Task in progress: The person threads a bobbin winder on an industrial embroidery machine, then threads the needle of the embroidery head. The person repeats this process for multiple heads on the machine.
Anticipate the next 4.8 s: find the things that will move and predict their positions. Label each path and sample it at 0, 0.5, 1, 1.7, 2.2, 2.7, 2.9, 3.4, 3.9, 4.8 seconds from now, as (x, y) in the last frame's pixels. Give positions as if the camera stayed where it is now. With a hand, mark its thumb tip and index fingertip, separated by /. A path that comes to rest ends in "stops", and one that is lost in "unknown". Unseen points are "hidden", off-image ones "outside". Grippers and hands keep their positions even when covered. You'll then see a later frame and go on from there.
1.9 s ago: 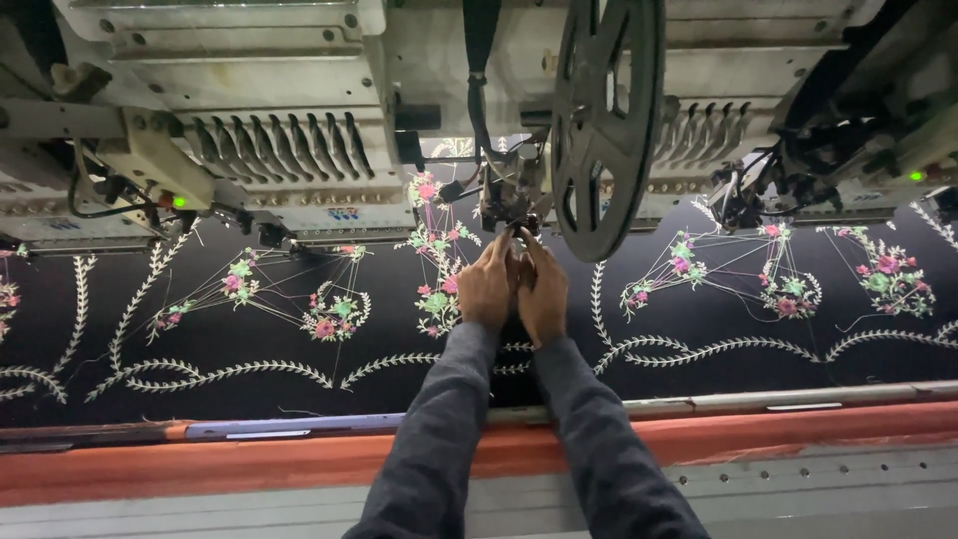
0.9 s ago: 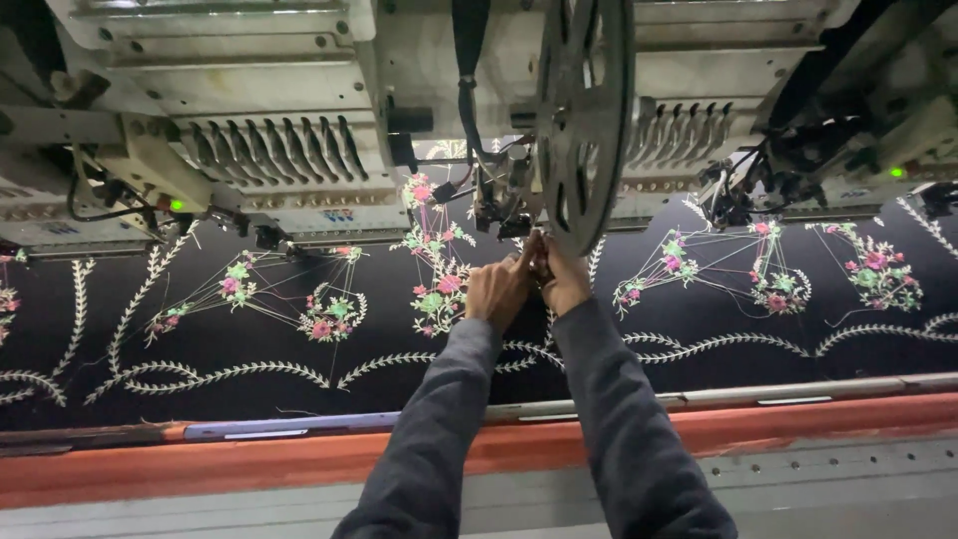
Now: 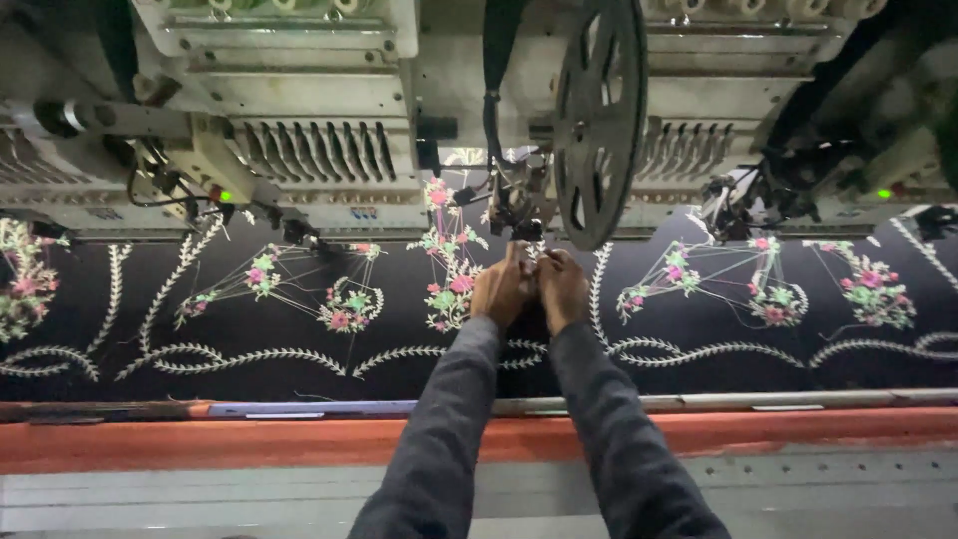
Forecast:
left hand: (532, 272)/(524, 247) (514, 318)/(518, 305) (484, 446)/(497, 433) outside outside outside outside outside outside outside
right hand: (539, 254)/(543, 255) (521, 319)/(515, 308) (496, 448)/(486, 448) outside outside outside outside outside outside outside

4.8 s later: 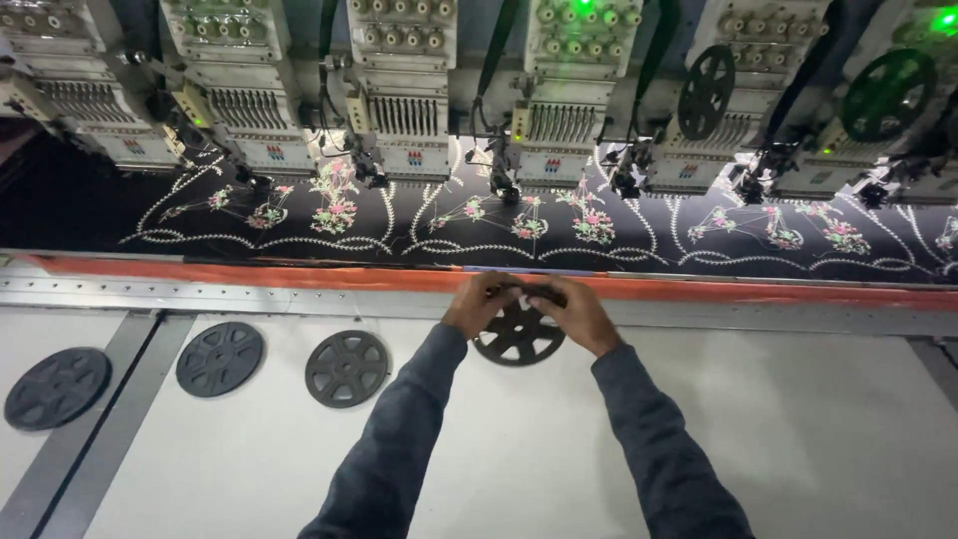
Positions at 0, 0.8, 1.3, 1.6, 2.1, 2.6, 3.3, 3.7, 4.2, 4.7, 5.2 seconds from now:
black spoked plastic reel: (518, 325) (569, 307) (562, 297) (550, 288) (518, 276) (523, 361) (539, 307) (537, 299) (518, 319) (528, 351) (531, 331)
thin shiny sequin thread: hidden (517, 342) (497, 372) (512, 365) hidden hidden hidden (511, 377) hidden hidden hidden
left hand: (519, 291)/(524, 279) (515, 336)/(520, 343) (510, 362)/(513, 367) (518, 373)/(524, 376) (502, 318)/(505, 316) (497, 355)/(498, 355) (484, 342)/(488, 348) (512, 385)/(511, 383) (495, 343)/(496, 342) (487, 349)/(487, 341) (477, 364)/(484, 361)
right hand: (528, 299)/(530, 281) (608, 280)/(604, 272) (601, 279)/(599, 269) (585, 272)/(584, 270) (543, 281)/(539, 275) (513, 330)/(508, 297) (582, 289)/(578, 283) (563, 312)/(554, 299) (586, 323)/(571, 310) (545, 318)/(540, 313) (565, 306)/(559, 303)

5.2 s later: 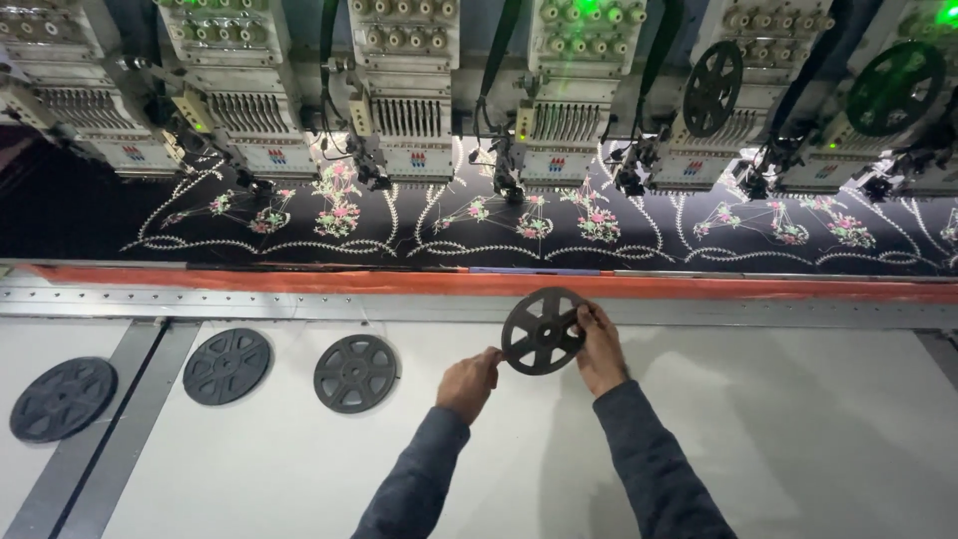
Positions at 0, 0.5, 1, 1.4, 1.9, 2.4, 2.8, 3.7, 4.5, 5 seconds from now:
black spoked plastic reel: (545, 331) (551, 314) (542, 317) (532, 347) (536, 350) (551, 335) (542, 316) (513, 252) (499, 90) (510, 71)
left hand: (492, 365)/(499, 362) (503, 383)/(512, 379) (500, 369)/(509, 333) (500, 360)/(494, 357) (497, 351)/(499, 347) (484, 349)/(480, 362) (472, 385)/(474, 342) (511, 285)/(512, 272) (506, 113)/(498, 104) (515, 86)/(508, 85)
right hand: (580, 306)/(574, 303) (583, 314)/(575, 310) (557, 335)/(545, 326) (557, 336)/(582, 298) (554, 310)/(547, 307) (554, 299)/(547, 298) (523, 308)/(520, 309) (505, 207)/(528, 203) (543, 65)/(540, 56) (521, 73)/(521, 66)

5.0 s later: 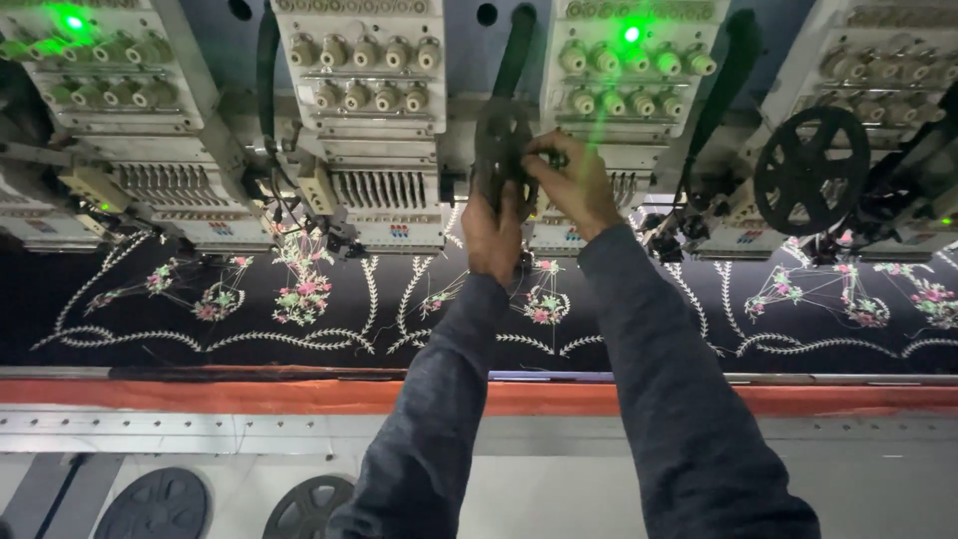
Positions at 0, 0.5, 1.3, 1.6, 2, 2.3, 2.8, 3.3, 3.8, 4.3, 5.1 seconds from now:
black spoked plastic reel: (506, 160) (517, 161) (538, 160) stops
thin shiny sequin thread: hidden hidden hidden hidden hidden (552, 248) (542, 298) (533, 309) (534, 278) (533, 292) (528, 311)
left hand: (515, 183)/(504, 174) (499, 174)/(515, 151) (535, 155)/(521, 152) (519, 178)/(512, 187) (561, 236)/(568, 247) (560, 259)/(565, 271) (550, 334)/(547, 333) (529, 328)/(521, 328) (539, 253)/(538, 248) (532, 310)/(527, 309) (537, 347)/(541, 339)
right hand: (523, 160)/(523, 147) (530, 161)/(528, 136) (554, 191)/(567, 165) (570, 212)/(569, 194) (575, 222)/(551, 224) (558, 231)/(542, 240) (532, 280)/(532, 274) (530, 310)/(531, 301) (534, 317)/(537, 300) (538, 293)/(535, 275) (523, 319)/(523, 309)

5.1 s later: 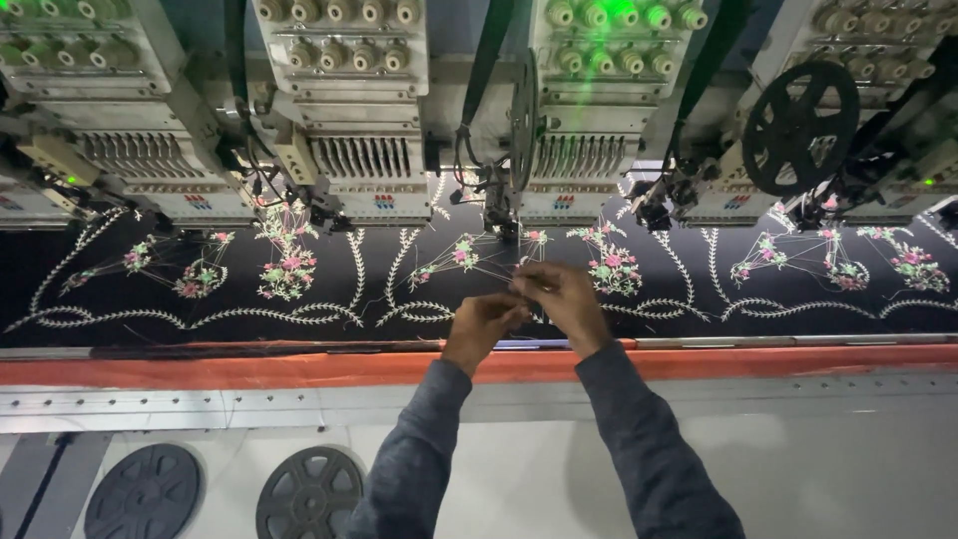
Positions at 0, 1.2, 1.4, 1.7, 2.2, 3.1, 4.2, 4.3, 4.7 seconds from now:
thin shiny sequin thread: (518, 275) (496, 260) (493, 238) (495, 223) (495, 221) (489, 217) (478, 234) stops
left hand: (527, 312)/(531, 304) (490, 273)/(492, 267) (481, 270)/(483, 263) (469, 255)/(469, 251) (466, 256)/(465, 252) (450, 252)/(450, 247) (461, 245)/(457, 242) (459, 245)/(456, 242) (465, 229)/(463, 229)
right hand: (512, 283)/(512, 272) (502, 251)/(506, 246) (486, 222)/(499, 216) (479, 196)/(495, 222) (489, 202)/(508, 220) (471, 190)/(497, 211) (498, 255)/(508, 260) (501, 261)/(507, 265) (511, 254)/(512, 257)

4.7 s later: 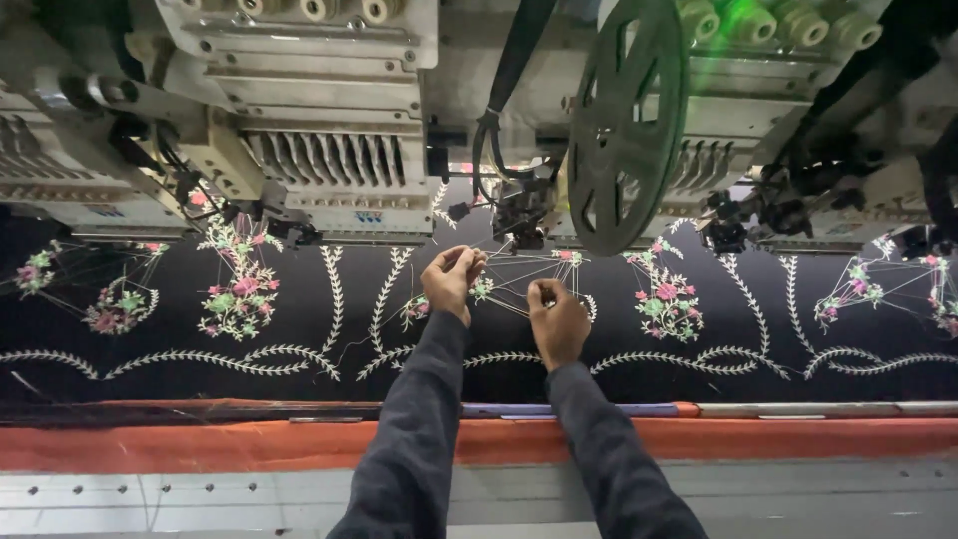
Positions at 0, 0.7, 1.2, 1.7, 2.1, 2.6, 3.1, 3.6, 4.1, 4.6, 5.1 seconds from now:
left hand: (474, 248)/(470, 247) (482, 240)/(473, 240) (484, 239)/(477, 239) (486, 237)/(478, 238) (488, 237)/(480, 237) (490, 239)/(482, 237) (491, 240)/(482, 237) (493, 240)/(483, 238) (500, 242)/(488, 239) stops
right hand: (534, 286)/(534, 288) (529, 276)/(530, 276) (528, 275)/(529, 277) (528, 275)/(529, 275) (527, 275)/(530, 274) (526, 275)/(528, 275) (527, 276)/(530, 276) (526, 274)/(530, 275) (511, 248)/(504, 259) stops

